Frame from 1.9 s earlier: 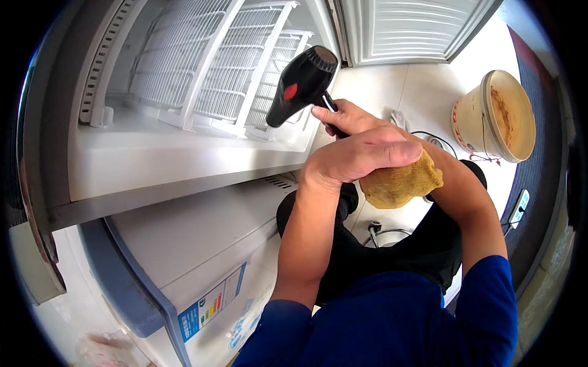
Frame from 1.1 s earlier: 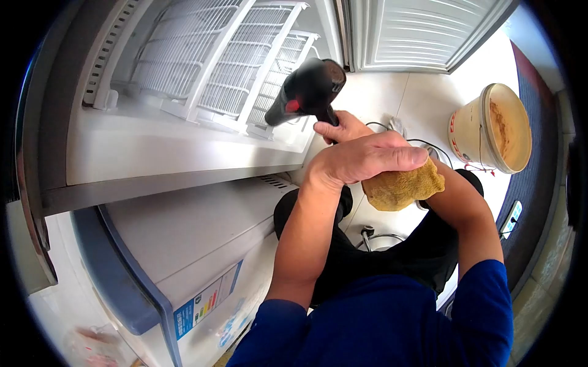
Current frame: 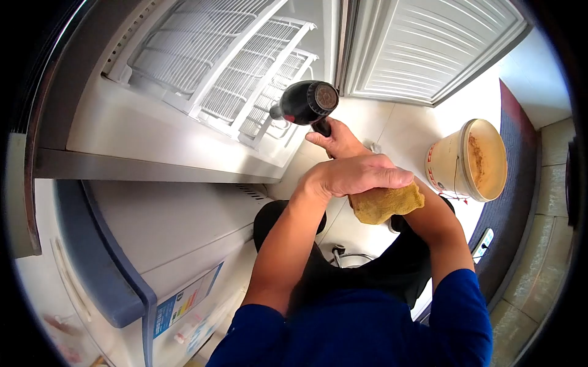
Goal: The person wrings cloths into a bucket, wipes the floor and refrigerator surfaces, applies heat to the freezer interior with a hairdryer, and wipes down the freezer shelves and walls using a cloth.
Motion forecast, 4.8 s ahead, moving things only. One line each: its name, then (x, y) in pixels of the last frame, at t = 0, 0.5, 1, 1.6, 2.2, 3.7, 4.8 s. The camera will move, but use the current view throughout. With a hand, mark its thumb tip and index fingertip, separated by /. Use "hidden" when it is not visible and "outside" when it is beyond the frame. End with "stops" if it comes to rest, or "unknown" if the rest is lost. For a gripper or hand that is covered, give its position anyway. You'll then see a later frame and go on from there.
black and red hair dryer: (308, 103) (338, 57) (358, 19) (323, 5) (310, 26) outside (269, 16)
yellow cloth: (386, 202) (386, 201) (384, 204) (379, 202) (376, 202) (357, 199) (380, 172)
left hand: (410, 176)/(402, 201) (413, 179)/(400, 202) (414, 183)/(393, 205) (411, 184)/(385, 196) (411, 185)/(386, 197) (388, 175)/(362, 180) (388, 175)/(363, 182)
right hand: (305, 137)/(312, 130) (327, 84)/(339, 93) (341, 50)/(353, 62) (316, 44)/(339, 50) (311, 74)/(331, 75) outside/(371, 20) (321, 9)/(324, 1)

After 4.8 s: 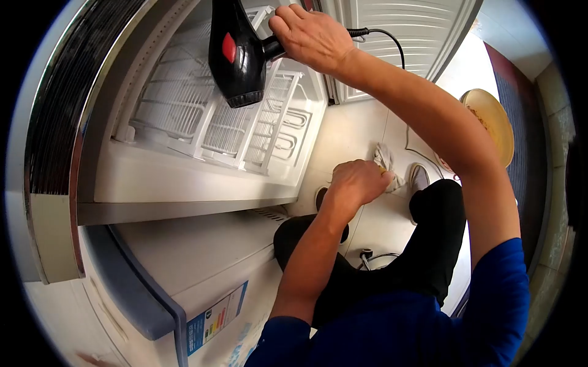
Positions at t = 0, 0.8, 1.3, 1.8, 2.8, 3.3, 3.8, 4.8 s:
black and red hair dryer: (239, 53) (257, 142) (301, 37) (249, 49) (262, 48) (271, 31) (243, 62) (267, 40)
yellow cloth: (380, 171) (383, 171) (371, 185) (360, 197) hidden hidden hidden (356, 192)
left hand: (388, 172)/(367, 184) (390, 175)/(371, 182) (393, 179)/(374, 187) (404, 200)/(389, 204) (401, 202)/(390, 205) (410, 188)/(404, 182) (404, 185)/(403, 176) (406, 187)/(403, 175)
right hand: (283, 34)/(283, 25) (281, 89)/(282, 85) (296, 31)/(294, 62) (276, 38)/(271, 81) (280, 56)/(285, 97) (294, 48)/(284, 104) (270, 66)/(267, 113) (297, 44)/(280, 90)

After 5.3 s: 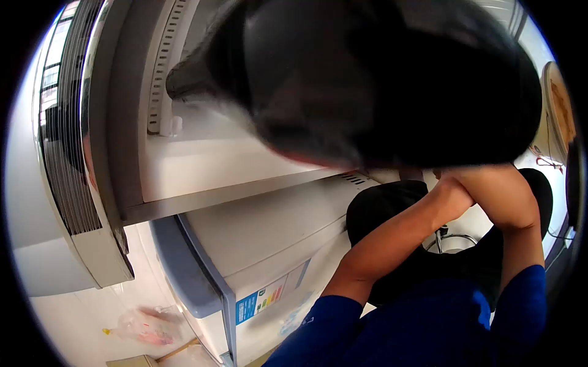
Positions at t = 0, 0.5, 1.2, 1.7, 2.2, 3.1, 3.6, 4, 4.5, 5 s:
black and red hair dryer: (358, 83) (349, 128) (364, 75) (317, 21) (288, 35) (300, 14) (285, 28) (281, 29) outside outside
left hand: (477, 157)/(483, 153) (482, 159)/(485, 154) (484, 156)/(489, 155) (476, 150)/(486, 149) (485, 185)/(490, 176) (483, 157)/(491, 152) (476, 160)/(486, 158) (490, 178)/(492, 168) (481, 196)/(475, 191) (484, 196)/(472, 193)
right hand: (325, 134)/(317, 104) (320, 131)/(287, 82) (331, 172)/(322, 130) (357, 23)/(331, 75) (327, 22)/(312, 71) (340, 8)/(317, 48) (325, 18)/(308, 60) (319, 21)/(307, 68) outside outside

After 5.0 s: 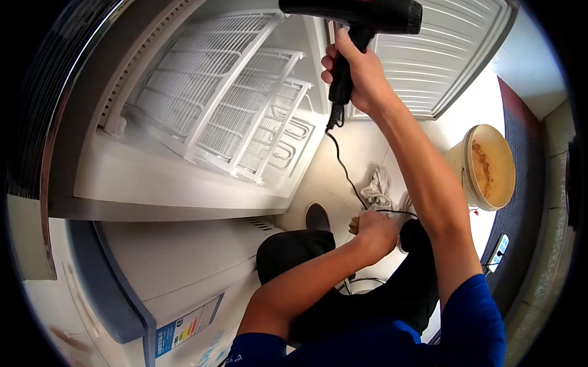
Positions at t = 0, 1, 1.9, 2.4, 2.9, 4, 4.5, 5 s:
black and red hair dryer: (360, 14) (303, 24) (351, 94) (320, 132) (298, 158) (353, 99) (400, 124) (519, 298)
yellow cloth: (355, 225) (355, 223) (354, 224) (354, 224) (355, 226) (354, 225) (341, 220) (378, 251)
right hand: (338, 26)/(335, 48) (302, 66)/(321, 83) (344, 124)/(359, 131) (326, 165)/(342, 164) (310, 194)/(325, 189) (336, 131)/(353, 132) (386, 157)/(400, 142) (508, 315)/(520, 310)

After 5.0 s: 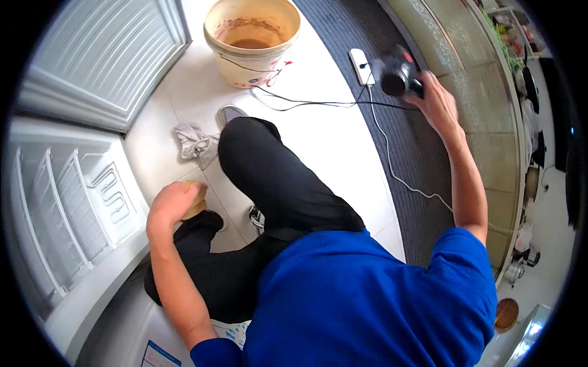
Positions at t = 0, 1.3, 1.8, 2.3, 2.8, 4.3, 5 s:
black and red hair dryer: (397, 76) (353, 165) (353, 169) (353, 169) hidden hidden hidden
yellow cloth: (194, 200) (136, 213) (122, 201) (38, 284) hidden (101, 175) (97, 176)
left hand: (197, 183)/(187, 196) (107, 214)/(119, 203) (87, 211)/(102, 182) (36, 255)/(36, 267) unknown
right hand: (412, 100)/(421, 84) (347, 177)/(352, 172) (197, 146)/(174, 127) (144, 235)/(127, 223) (139, 251)/(123, 244) (150, 204)/(122, 203) (177, 148)/(160, 140)

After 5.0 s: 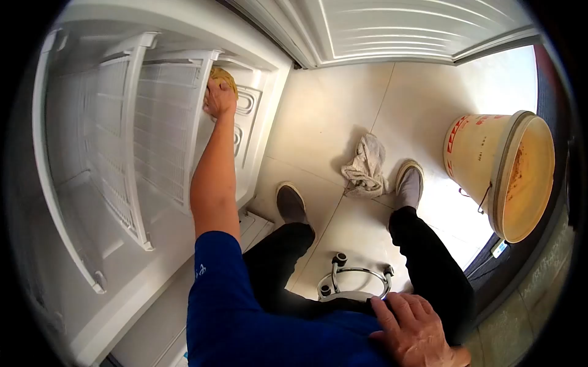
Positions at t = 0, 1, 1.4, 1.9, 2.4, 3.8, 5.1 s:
yellow cloth: (223, 82) (241, 87) (253, 92) (238, 84) (219, 97) (224, 101) (220, 107)
left hand: (223, 84)/(207, 78) (246, 84)/(236, 77) (241, 93)/(231, 85) (258, 91)/(248, 90) (224, 94)/(213, 88) (211, 88)/(208, 89) (238, 120)/(232, 118)
right hand: (381, 335)/(379, 299) (348, 339)/(339, 305) (355, 333)/(349, 297) (350, 336)/(340, 299) (354, 333)/(346, 297) (355, 336)/(347, 300) (369, 339)/(359, 306)

